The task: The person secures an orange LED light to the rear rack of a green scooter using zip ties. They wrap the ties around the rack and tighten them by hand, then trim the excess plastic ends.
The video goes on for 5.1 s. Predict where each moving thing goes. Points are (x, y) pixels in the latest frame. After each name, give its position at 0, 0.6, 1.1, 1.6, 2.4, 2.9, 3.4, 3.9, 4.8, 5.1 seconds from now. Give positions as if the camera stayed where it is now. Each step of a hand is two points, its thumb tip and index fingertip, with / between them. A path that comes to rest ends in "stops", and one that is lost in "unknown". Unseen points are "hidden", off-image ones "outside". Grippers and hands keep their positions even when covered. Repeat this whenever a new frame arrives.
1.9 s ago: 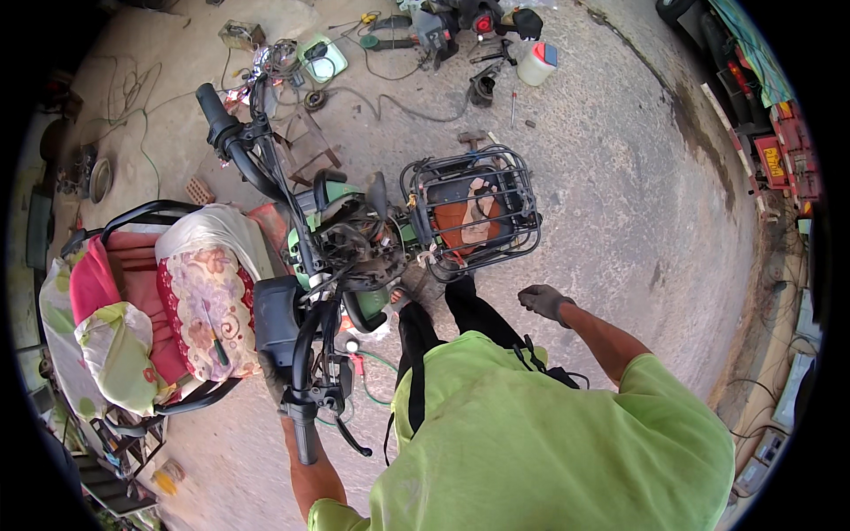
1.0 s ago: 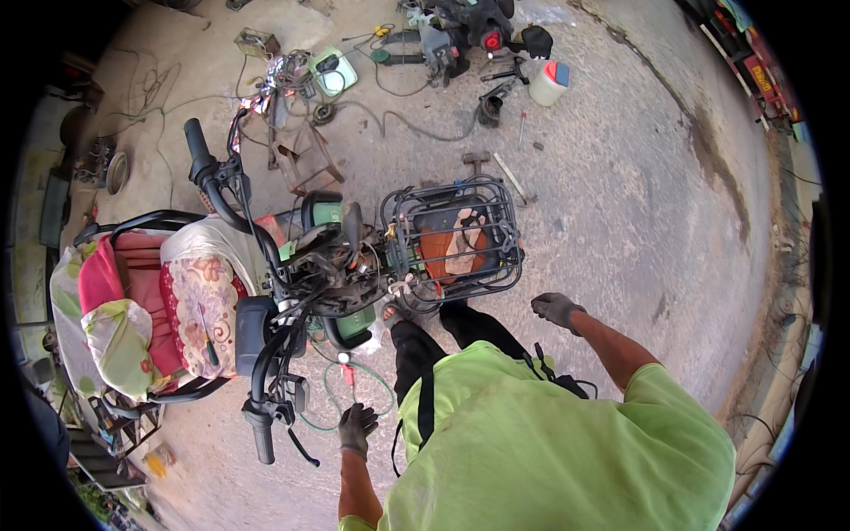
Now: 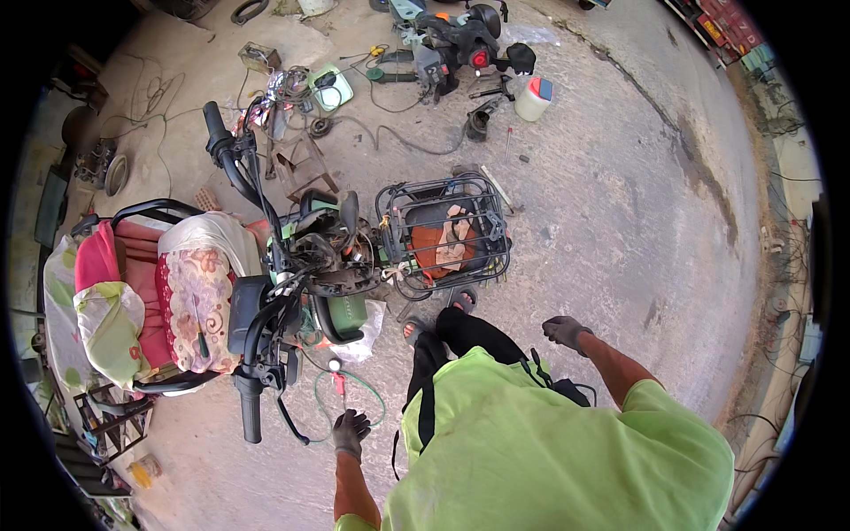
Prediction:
left hand: (348, 410)/(353, 412) (392, 406)/(393, 407) (458, 394)/(459, 395) (440, 352)/(439, 353) (498, 313)/(496, 317) (495, 272)/(495, 280) (492, 166)/(490, 177) (471, 221)/(469, 229) (508, 315)/(508, 321) (492, 329)/(492, 333)
right hand: (544, 326)/(543, 330) (587, 314)/(584, 318) (616, 303)/(613, 305) (621, 306)/(618, 310) (631, 224)/(628, 228) (629, 231)/(626, 237) (624, 232)/(621, 241) (628, 240)/(625, 246) (617, 197)/(614, 201) (616, 212)/(614, 216)

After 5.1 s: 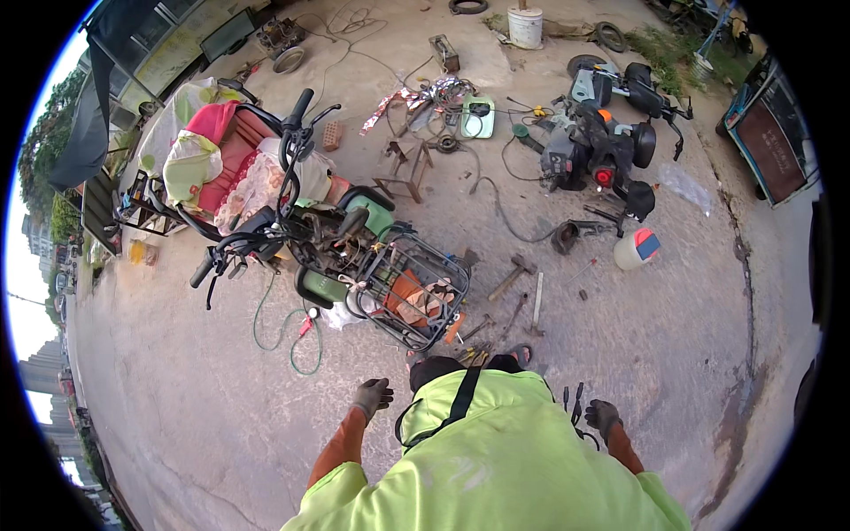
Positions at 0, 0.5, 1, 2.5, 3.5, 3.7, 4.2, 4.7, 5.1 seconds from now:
left hand: (386, 379)/(388, 383) (237, 322)/(241, 316) (209, 242)/(220, 255) (203, 256)/(216, 269) stops
right hand: (594, 401)/(591, 402) (520, 370)/(520, 370) (463, 297)/(481, 305) stops

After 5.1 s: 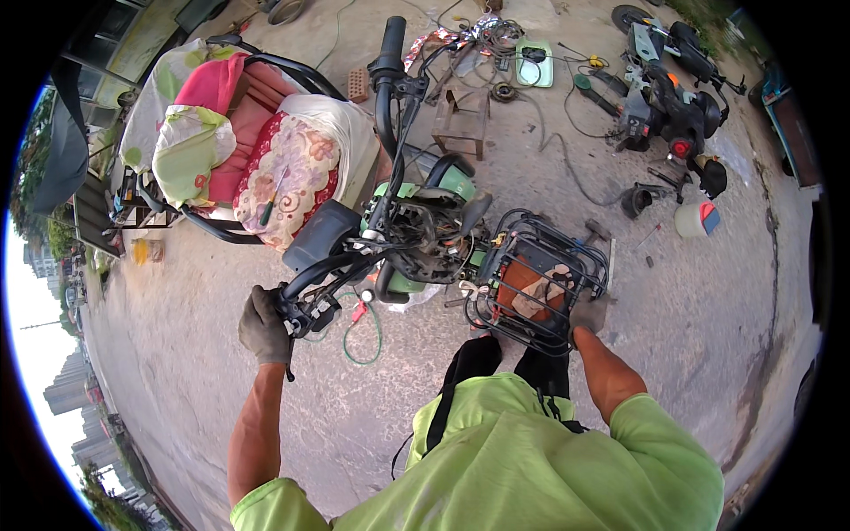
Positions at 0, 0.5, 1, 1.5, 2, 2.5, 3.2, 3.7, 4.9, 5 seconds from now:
green three-wheeled scooter: (396, 228) (395, 227) (397, 223) (403, 215) (410, 217) (407, 217) (403, 211) (397, 208) (345, 224) (344, 225)
left hand: (255, 289)/(271, 295) (255, 288)/(272, 294) (252, 288)/(270, 294) (260, 297)/(271, 306) (257, 289)/(264, 297) (259, 290)/(266, 299) (257, 282)/(271, 288) (250, 270)/(267, 276) (267, 289)/(287, 284) (266, 268)/(285, 267)
right hand: (587, 287)/(598, 293) (587, 289)/(597, 296) (584, 289)/(595, 296) (582, 287)/(592, 297) (582, 289)/(593, 298) (580, 289)/(589, 297) (579, 287)/(590, 295) (579, 285)/(589, 292) (412, 105)/(451, 118) (420, 107)/(455, 115)

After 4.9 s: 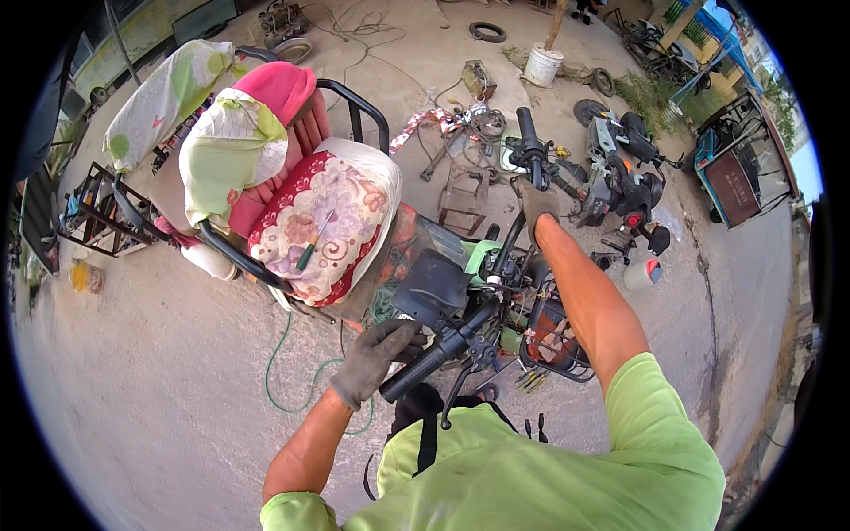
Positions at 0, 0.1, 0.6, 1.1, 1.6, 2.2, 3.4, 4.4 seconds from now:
green three-wheeled scooter: (452, 272) (454, 276) (467, 295) (469, 297) (468, 301) (470, 295) (430, 266) (430, 266)
green-handled screwdriver: (312, 244) (312, 244) (312, 245) (312, 237) (319, 221) (328, 216) (316, 347) (577, 359)
left hand: (405, 330)/(413, 326) (373, 311)/(382, 313) (313, 267)/(303, 263) (308, 252)/(302, 253) (314, 230)/(309, 223) (319, 227)/(317, 223) (339, 349)/(330, 337) (564, 380)/(566, 370)
right hand: (521, 180)/(535, 195) (524, 183)/(539, 194) (540, 189)/(556, 196) (542, 188)/(557, 194) (547, 194)/(553, 198) (538, 195)/(550, 201) (542, 263)/(544, 258) (538, 510)/(530, 513)

